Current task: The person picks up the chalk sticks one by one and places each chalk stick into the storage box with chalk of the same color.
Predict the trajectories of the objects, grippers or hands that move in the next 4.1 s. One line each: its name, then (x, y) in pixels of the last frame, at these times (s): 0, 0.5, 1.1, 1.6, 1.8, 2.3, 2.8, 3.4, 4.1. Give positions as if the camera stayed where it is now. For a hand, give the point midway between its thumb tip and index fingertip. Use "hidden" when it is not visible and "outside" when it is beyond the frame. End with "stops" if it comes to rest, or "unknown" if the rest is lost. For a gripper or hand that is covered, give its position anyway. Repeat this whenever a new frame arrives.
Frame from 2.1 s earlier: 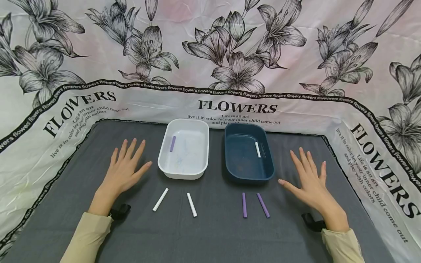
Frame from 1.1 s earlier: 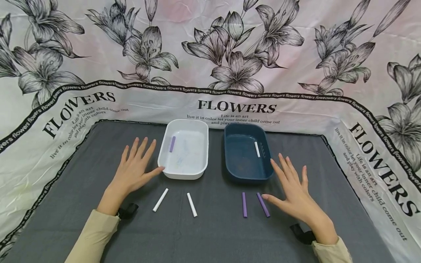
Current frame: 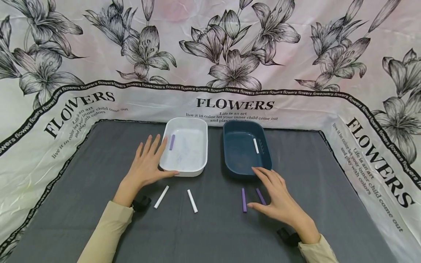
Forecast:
purple chalk stick: (244, 200) (244, 200) (244, 200) (244, 201) (244, 201) (241, 199) (238, 195) (231, 189) (222, 176)
right hand: (253, 187) (250, 191) (247, 197) (245, 200) (244, 199) (243, 196) (238, 193) (232, 188) (225, 175)

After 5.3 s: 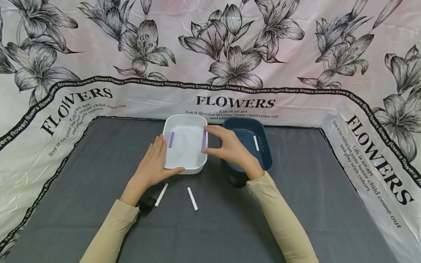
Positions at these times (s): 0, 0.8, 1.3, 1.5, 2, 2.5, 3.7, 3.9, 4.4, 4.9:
purple chalk stick: (204, 140) (193, 123) (186, 121) (185, 121) (186, 127) (186, 133) (185, 138) stops
right hand: (207, 140) (196, 123) (189, 121) (188, 122) (189, 127) (189, 132) (188, 140) (187, 139) (184, 134) (185, 125)

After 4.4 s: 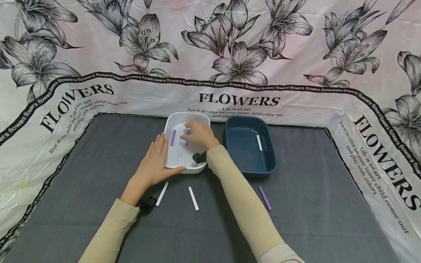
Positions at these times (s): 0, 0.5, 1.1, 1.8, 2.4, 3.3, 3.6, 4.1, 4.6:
right hand: (187, 132) (187, 123) (191, 112) (203, 111) (235, 117) (276, 144) (280, 155) (279, 173) (271, 184)

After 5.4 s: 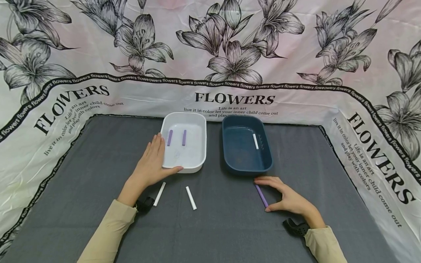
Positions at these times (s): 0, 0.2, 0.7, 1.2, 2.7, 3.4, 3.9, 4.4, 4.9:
purple chalk stick: (261, 196) (261, 196) (262, 196) (261, 195) (241, 180) (235, 156) (227, 143) (217, 129) (210, 121)
right hand: (263, 194) (262, 194) (263, 194) (263, 194) (243, 179) (238, 156) (230, 142) (220, 129) (212, 119)

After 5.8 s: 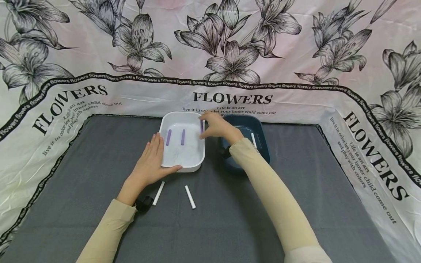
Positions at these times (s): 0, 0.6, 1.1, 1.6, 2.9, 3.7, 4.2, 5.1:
purple chalk stick: (202, 127) (201, 132) hidden hidden hidden hidden (198, 137) (198, 137)
right hand: (203, 127) (203, 131) (200, 133) (199, 130) (200, 135) (201, 136) (197, 127) (210, 116)

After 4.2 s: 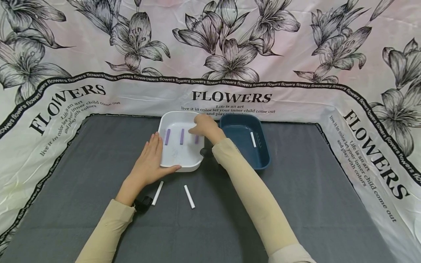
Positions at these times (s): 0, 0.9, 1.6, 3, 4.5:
right hand: (196, 127) (209, 115) (246, 124) (262, 152) (262, 153)

